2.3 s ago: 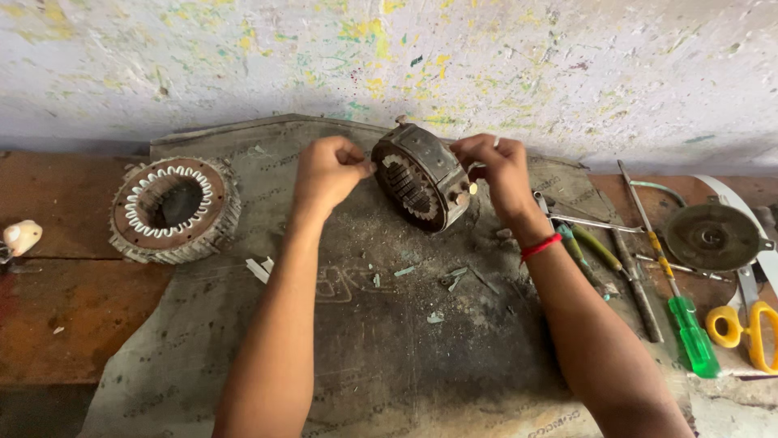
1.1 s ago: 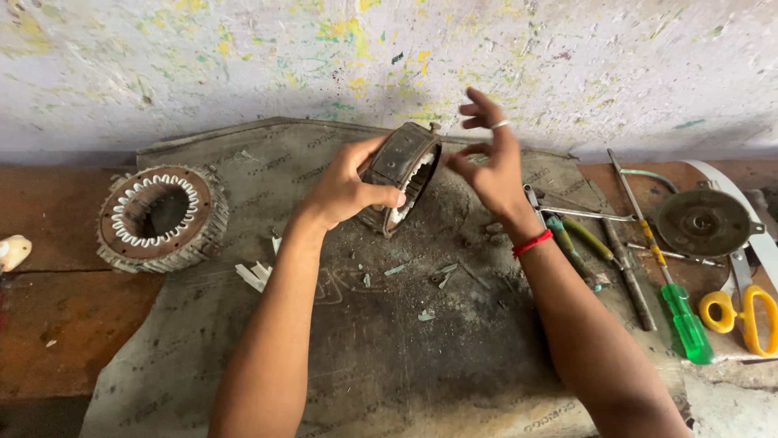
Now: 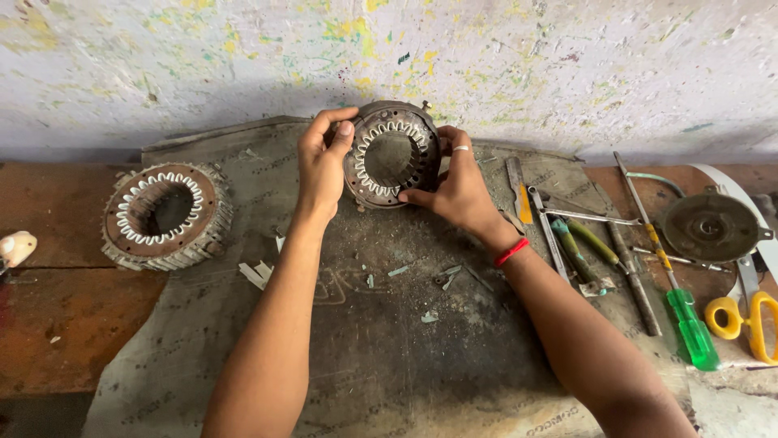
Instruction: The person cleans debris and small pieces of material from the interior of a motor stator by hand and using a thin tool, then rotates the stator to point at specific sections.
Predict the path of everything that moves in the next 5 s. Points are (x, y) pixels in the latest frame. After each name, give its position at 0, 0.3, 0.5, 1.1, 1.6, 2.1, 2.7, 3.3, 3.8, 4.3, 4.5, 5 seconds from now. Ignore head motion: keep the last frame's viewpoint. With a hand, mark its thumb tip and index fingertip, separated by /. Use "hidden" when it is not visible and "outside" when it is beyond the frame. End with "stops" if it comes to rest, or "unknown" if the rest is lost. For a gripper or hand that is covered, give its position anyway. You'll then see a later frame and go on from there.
left hand: (353, 123)/(358, 113) (355, 124)/(360, 113) (358, 124)/(362, 114) (361, 126)/(366, 113) (353, 125)/(353, 113) (356, 125)/(358, 119) (358, 124)/(357, 120) (364, 125)/(364, 121) (365, 127)/(365, 122) stops
right hand: (402, 196)/(440, 131) (399, 195)/(443, 129) (399, 196)/(444, 132) (403, 195)/(445, 132) (408, 192)/(428, 135) (402, 202)/(399, 194) (406, 201)/(401, 186) (406, 193)/(405, 186) (407, 192)/(409, 183) (405, 196)/(410, 188) (406, 198)/(406, 188) (405, 207)/(399, 196)

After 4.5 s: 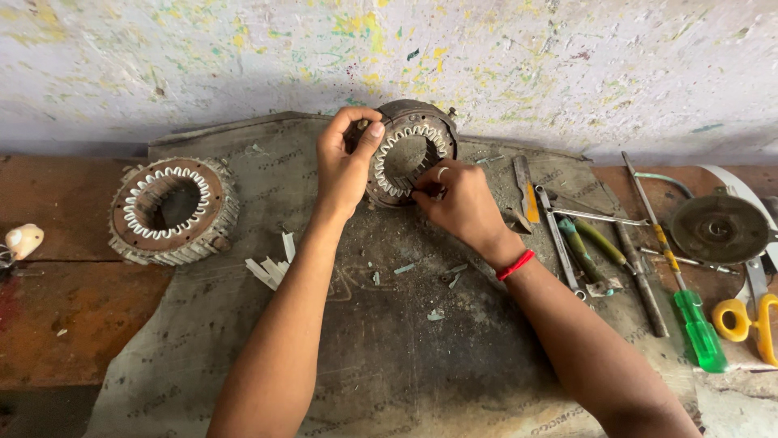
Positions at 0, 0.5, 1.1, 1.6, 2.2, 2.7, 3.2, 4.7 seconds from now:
dark metal stator with partly lined slots: (408, 153) (411, 154) (411, 156) (419, 168) (415, 157) (404, 147) stops
small white insulation strip: hidden hidden hidden hidden (343, 253) (448, 149) (433, 182) (431, 184)
left hand: (383, 125)/(381, 120) (385, 125)/(383, 122) (386, 127)/(384, 122) (393, 169)/(394, 147) (390, 137)/(388, 112) (379, 132)/(363, 107) (381, 138)/(362, 115) (384, 142)/(363, 116)
right hand: (419, 196)/(419, 185) (418, 204)/(412, 194) (410, 203)/(426, 207) (332, 310)/(310, 282) (368, 261)/(348, 253) (450, 154)/(451, 143) (432, 187)/(434, 180) (432, 189)/(434, 177)

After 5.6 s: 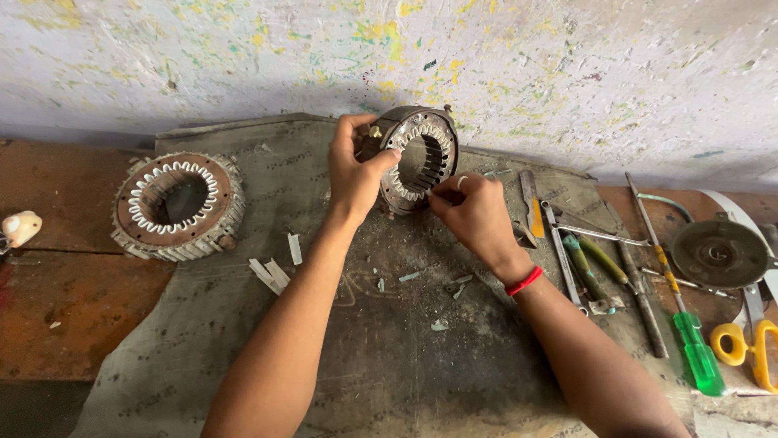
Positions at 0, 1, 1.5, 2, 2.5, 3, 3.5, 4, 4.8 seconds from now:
dark metal stator with partly lined slots: (415, 159) (418, 160) (419, 160) (416, 161) (418, 162) (427, 168) stops
left hand: (397, 152)/(377, 122) (401, 156)/(381, 121) (402, 157)/(382, 122) (399, 155)/(379, 123) (402, 159)/(382, 123) (408, 172)/(398, 133) (399, 166)/(389, 130) stops

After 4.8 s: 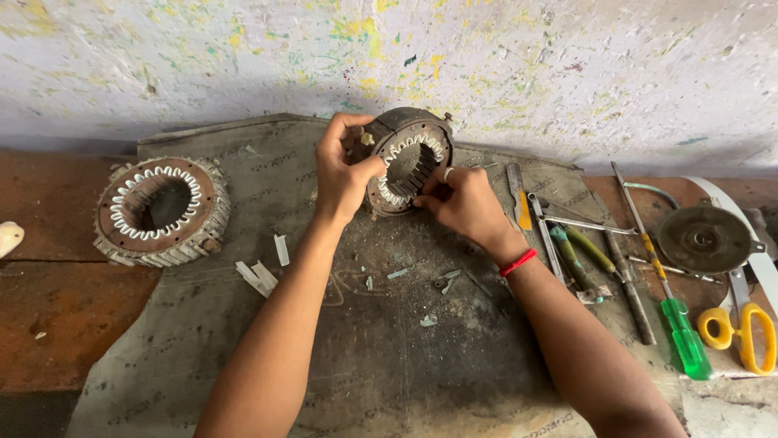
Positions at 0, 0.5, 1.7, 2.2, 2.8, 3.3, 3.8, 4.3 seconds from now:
dark metal stator with partly lined slots: (406, 162) (401, 162) (402, 174) (401, 174) (399, 157) (366, 183) (357, 195) (366, 196)
left hand: (381, 162)/(374, 126) (362, 159)/(367, 120) (356, 170)/(373, 136) (357, 170)/(374, 134) (355, 129)/(333, 114) (347, 131)/(349, 122) (340, 139)/(354, 129) (353, 144)/(371, 133)
right hand: (422, 199)/(426, 191) (468, 153)/(469, 131) (423, 210)/(420, 166) (419, 209)/(422, 161) (412, 187)/(434, 172) (388, 239)/(405, 206) (403, 221)/(398, 212) (400, 221)/(399, 214)

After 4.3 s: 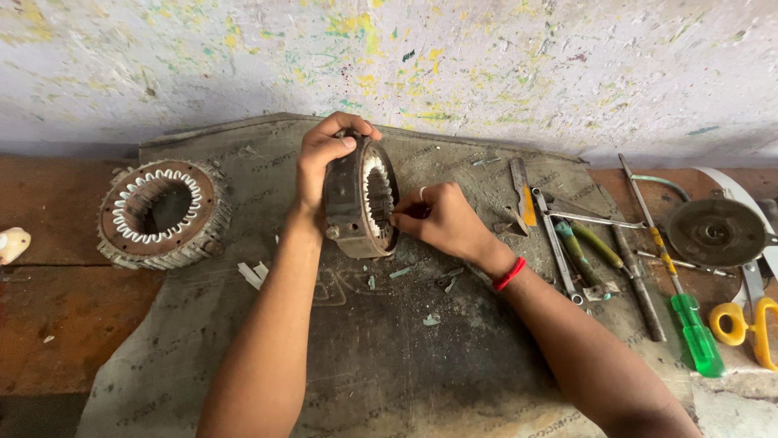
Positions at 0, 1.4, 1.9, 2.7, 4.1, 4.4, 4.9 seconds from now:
left hand: (348, 143)/(366, 132) (375, 147)/(392, 140) stops

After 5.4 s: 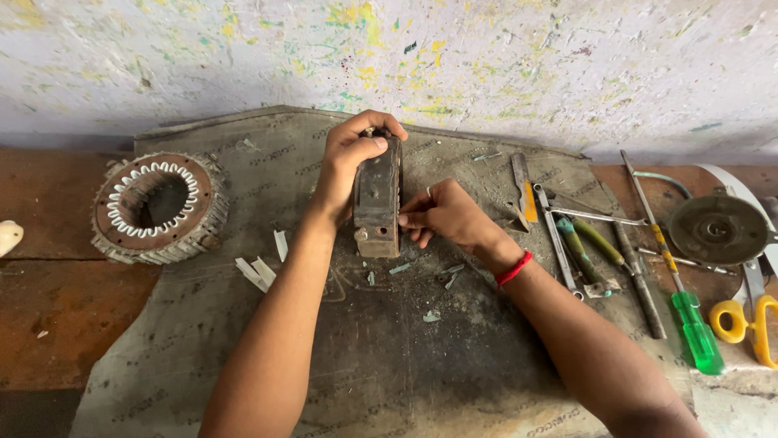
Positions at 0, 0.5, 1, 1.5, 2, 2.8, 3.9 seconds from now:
dark metal stator with partly lined slots: (377, 195) (379, 194) (378, 194) (390, 184) (393, 165) (401, 155) (397, 150)
left hand: (381, 143)/(398, 136) (383, 144)/(401, 138) (383, 143)/(401, 138) (358, 118)/(367, 129) (374, 114)/(347, 103) (387, 151)/(371, 107) (374, 120)/(350, 84)
right hand: (401, 218)/(400, 220) (404, 218)/(401, 218) (401, 216)/(399, 218) (432, 233)/(416, 220) (429, 212)/(431, 160) (410, 203)/(451, 136) (410, 198)/(447, 135)

